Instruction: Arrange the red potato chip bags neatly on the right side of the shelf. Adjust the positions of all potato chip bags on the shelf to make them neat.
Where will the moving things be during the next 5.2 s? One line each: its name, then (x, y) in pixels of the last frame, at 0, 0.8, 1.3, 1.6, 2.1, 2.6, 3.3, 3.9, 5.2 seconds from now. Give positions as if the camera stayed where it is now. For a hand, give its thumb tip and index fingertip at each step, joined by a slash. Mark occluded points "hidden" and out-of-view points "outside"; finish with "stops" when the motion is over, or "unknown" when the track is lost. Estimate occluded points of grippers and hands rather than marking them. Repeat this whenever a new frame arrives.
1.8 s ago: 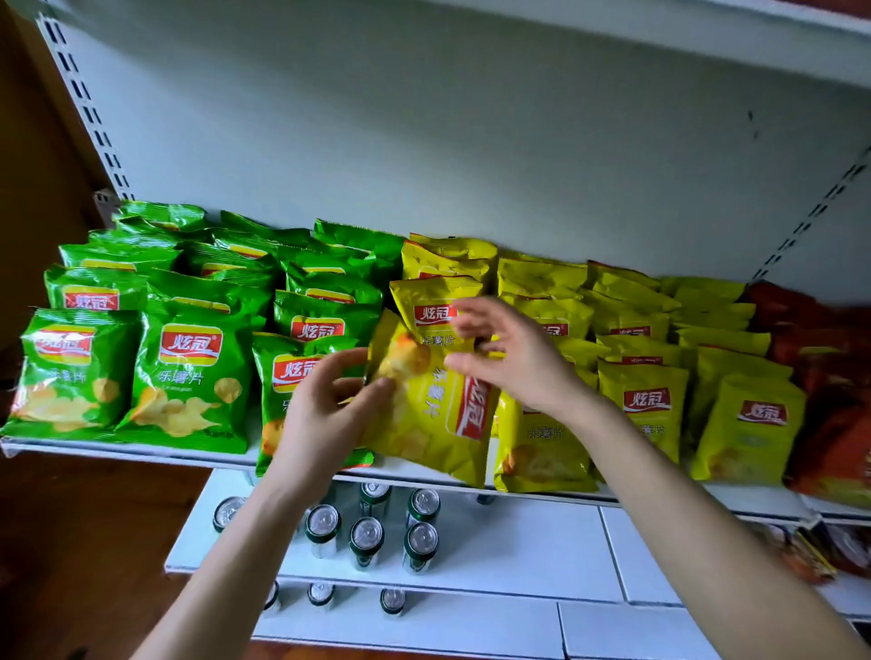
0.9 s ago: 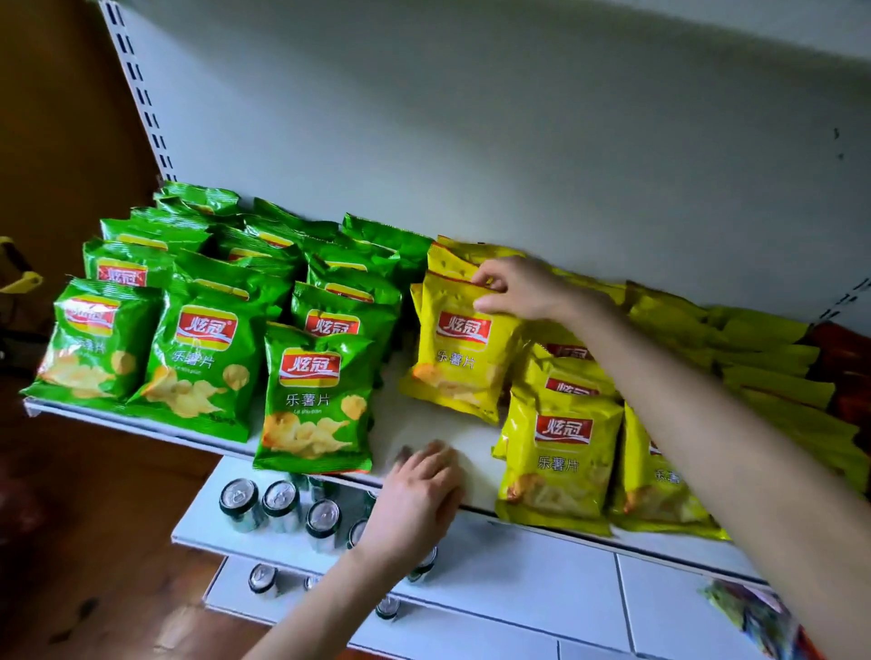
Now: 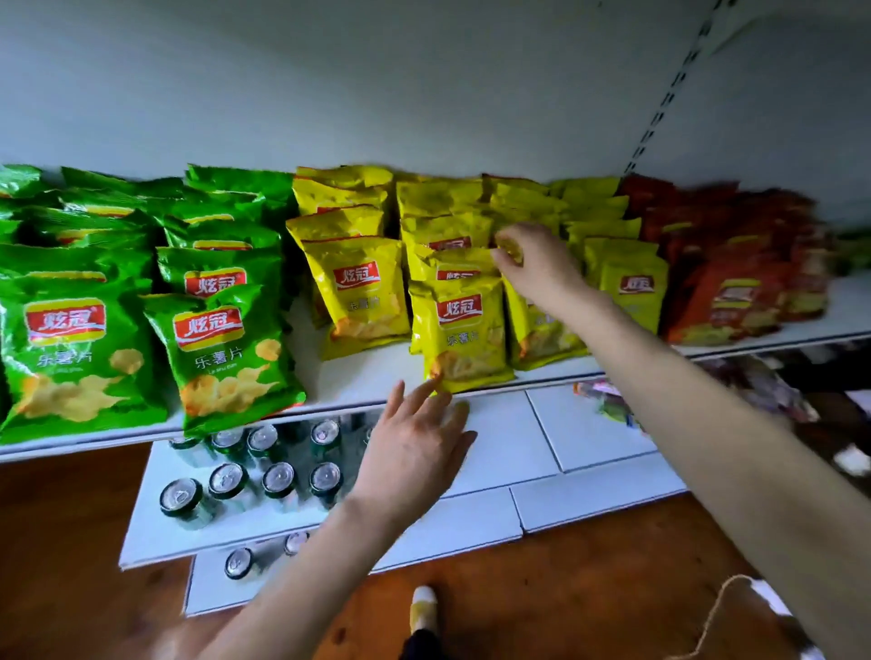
green chip bag: hidden (836, 254) (836, 254) (836, 254) (836, 254) (836, 254) (868, 250) outside outside
left hand: (468, 425)/(455, 412) outside outside outside outside outside outside outside outside
right hand: (494, 244)/(497, 231) outside outside outside outside outside outside outside outside

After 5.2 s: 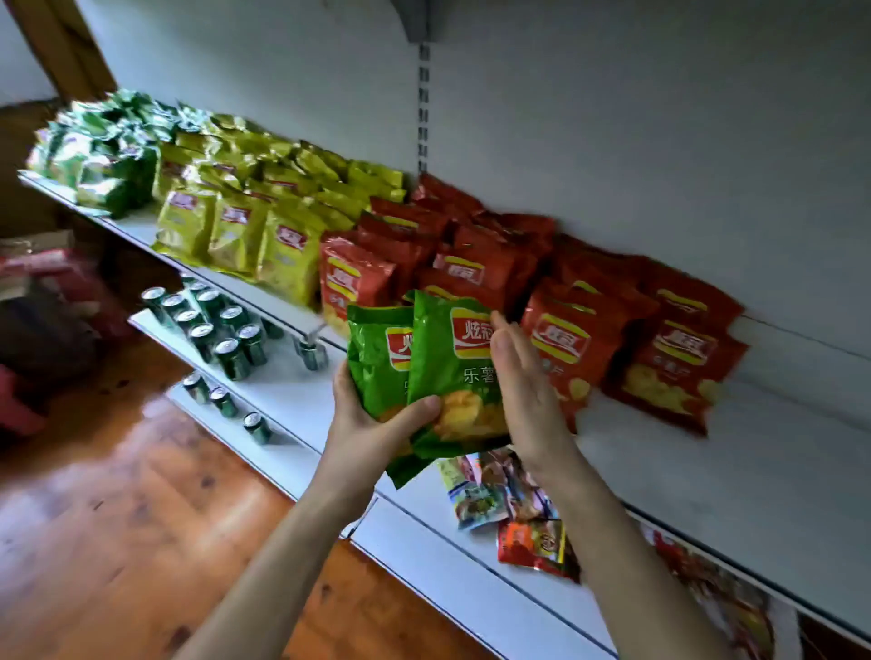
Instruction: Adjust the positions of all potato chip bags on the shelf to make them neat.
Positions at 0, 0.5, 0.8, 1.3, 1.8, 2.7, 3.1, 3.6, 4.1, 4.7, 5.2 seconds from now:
green chip bag: (397, 442) (83, 436) (21, 376) outside hidden hidden (44, 118) (42, 111) (54, 125) (62, 119) (112, 86)
green chip bag: (385, 370) (47, 373) outside outside outside (18, 96) (137, 89) (130, 105) (99, 95) stops
green chip bag: (463, 374) (102, 327) (26, 271) outside (23, 141) (37, 68) stops
left hand: (449, 409)/(384, 346) (48, 377)/(45, 357) (3, 321)/outside outside outside outside/(13, 93) (23, 98)/(14, 90) (6, 75)/(24, 80) (29, 83)/(26, 86) (34, 79)/(46, 80) (25, 118)/(50, 127)
right hand: (487, 326)/(488, 296) (135, 289)/(167, 258) (40, 240)/(73, 219) (4, 175)/(11, 164) (39, 118)/(56, 118) (18, 57)/(45, 60) (118, 71)/(159, 76) (117, 68)/(137, 68) (49, 105)/(74, 88) (51, 101)/(61, 70) (105, 74)/(127, 63)

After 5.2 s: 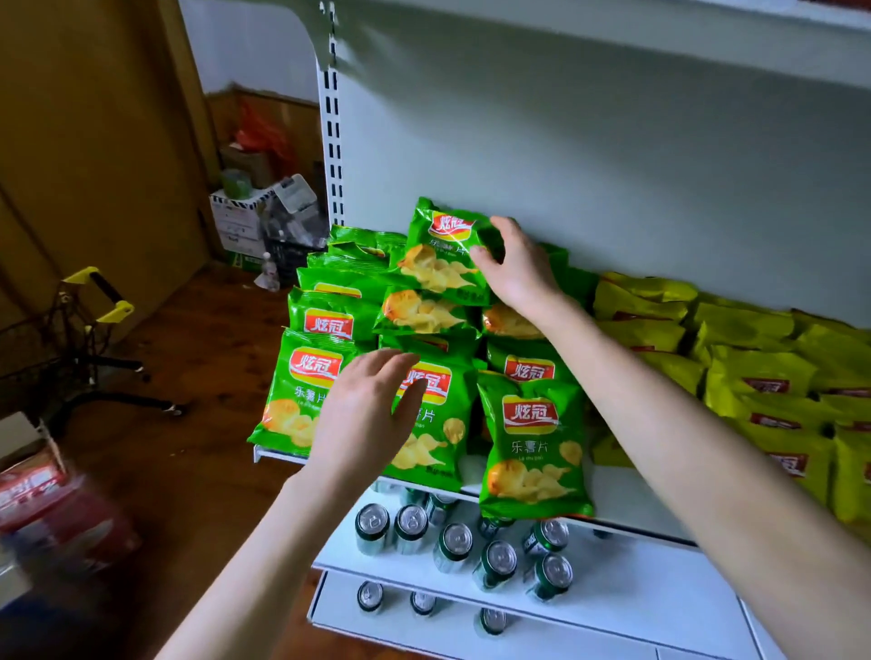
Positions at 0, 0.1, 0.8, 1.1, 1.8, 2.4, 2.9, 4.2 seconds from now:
left hand: (424, 379)/(414, 368) (441, 397)/(432, 386) outside/(825, 553) outside outside outside outside outside
right hand: (474, 242)/(492, 213) (495, 236)/(511, 213) outside outside outside outside outside outside

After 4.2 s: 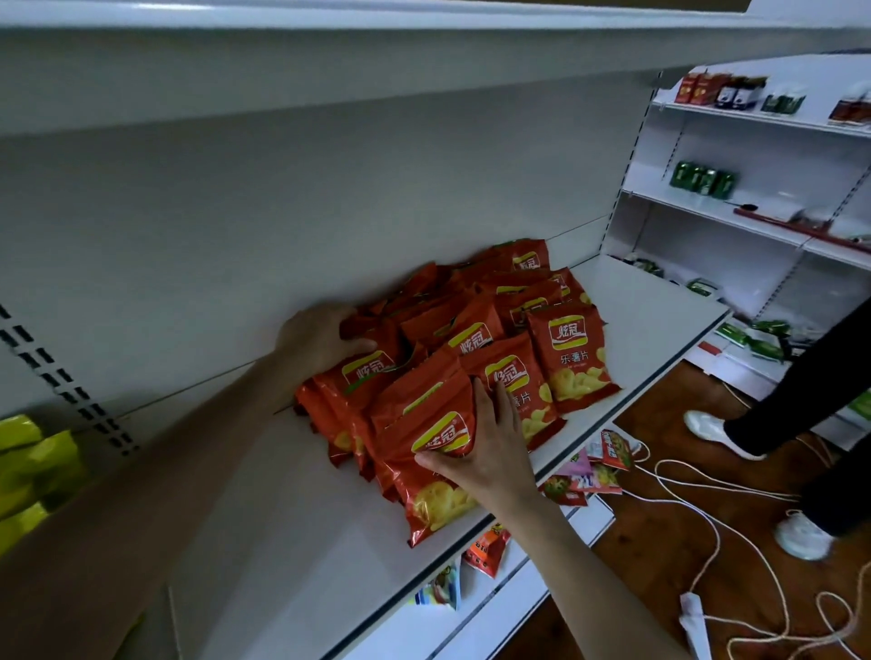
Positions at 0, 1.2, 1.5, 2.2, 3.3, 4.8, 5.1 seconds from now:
red chip bag: (435, 449) (480, 435) (483, 433) (480, 436) (482, 418) (475, 426) (475, 426)
red chip bag: (514, 392) (554, 369) (552, 369) (554, 371) (560, 369) stops
red chip bag: (574, 351) (599, 339) (603, 339) (603, 339) (620, 330) (589, 282) (597, 288)
red chip bag: (565, 291) (590, 282) (593, 285) (593, 285) (593, 285) (593, 285) hidden
bunch of red chip bags: (435, 327) (464, 315) (461, 307) stops
left hand: (376, 341)/(358, 311) (391, 287)/(367, 278) (445, 375)/(401, 348) (458, 398)/(422, 371) (531, 403)/(458, 388) (521, 402)/(447, 398) (524, 403)/(450, 394)
right hand: (417, 452)/(475, 372) (473, 431)/(509, 358) (467, 420)/(515, 355) (512, 443)/(508, 391) (598, 332)/(579, 307) (588, 273)/(581, 262) (606, 270)/(612, 254)

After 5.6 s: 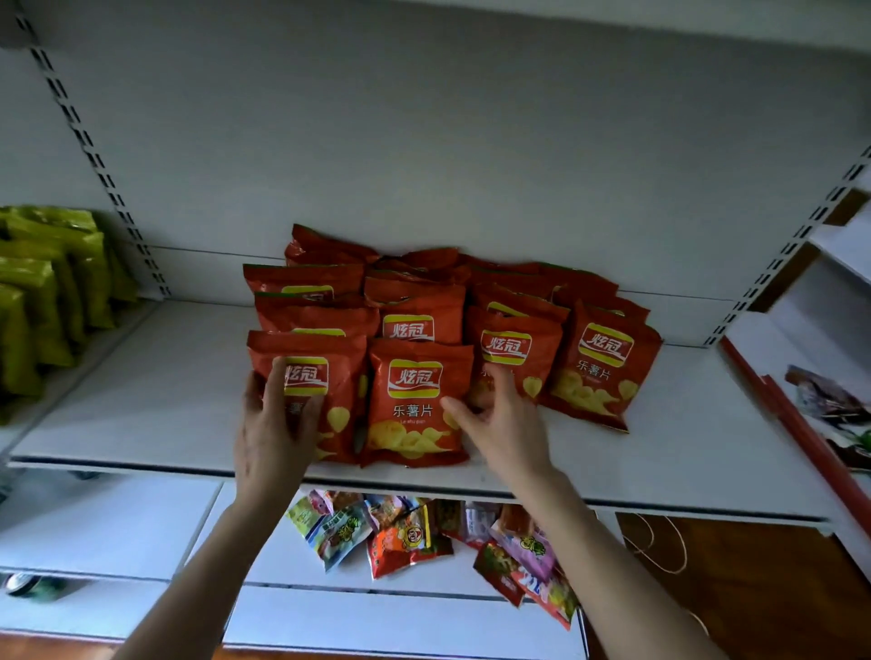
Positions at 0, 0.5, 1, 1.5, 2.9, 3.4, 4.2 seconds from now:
red chip bag: (306, 395) (315, 367) (315, 367) (315, 367) (309, 371) (278, 364) (300, 366)
red chip bag: (416, 401) (446, 389) (507, 379) (511, 371) (493, 373) (486, 387) (486, 387)
red chip bag: (602, 365) (618, 374) (588, 368) (586, 376) stops
left hand: (315, 397)/(280, 356) (446, 394)/(419, 335) (528, 396)/(483, 344) (539, 397)/(516, 342) (339, 398)/(331, 348) (293, 373)/(275, 314) (275, 314)/(271, 271)
right hand: (442, 397)/(481, 362) (638, 383)/(668, 355) (576, 375)/(632, 328) (599, 322)/(621, 312) (423, 379)/(438, 332) (313, 384)/(373, 322) (303, 394)/(371, 334)

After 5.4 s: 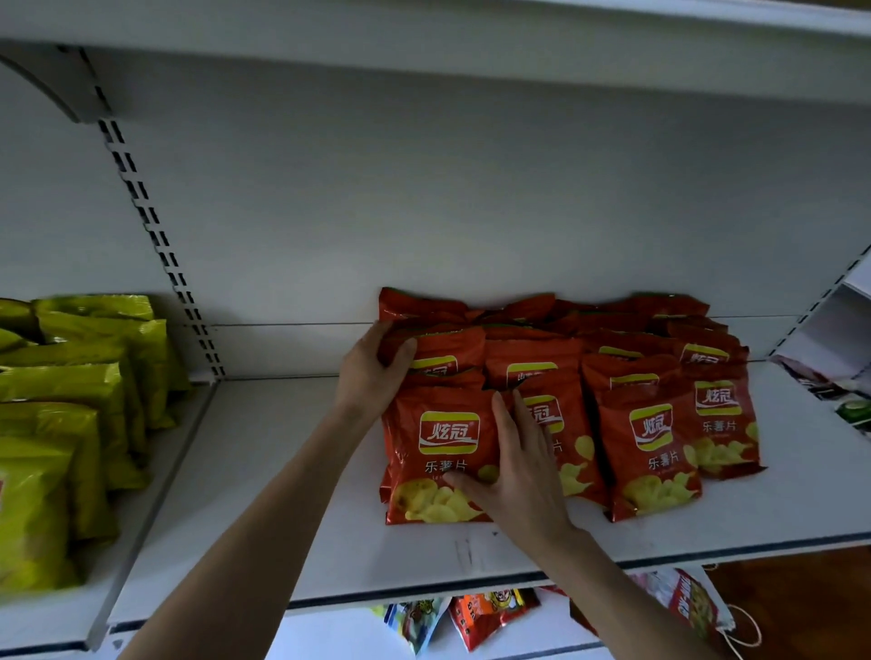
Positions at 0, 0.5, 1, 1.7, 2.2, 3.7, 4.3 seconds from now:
red chip bag: (651, 446) (651, 446) (651, 446) (651, 446) (651, 446) (651, 446) (670, 426)
left hand: (413, 336)/(392, 313) (400, 361)/(362, 331) (437, 429)/(386, 378) (491, 337)/(483, 314) (511, 323)/(521, 316) (479, 416)/(471, 378) (644, 458)/(598, 413)
right hand: (441, 453)/(494, 392) (443, 459)/(504, 391) (438, 465)/(493, 399) (531, 434)/(547, 409) (528, 414)/(551, 385) (626, 465)/(633, 431) (673, 458)/(647, 430)

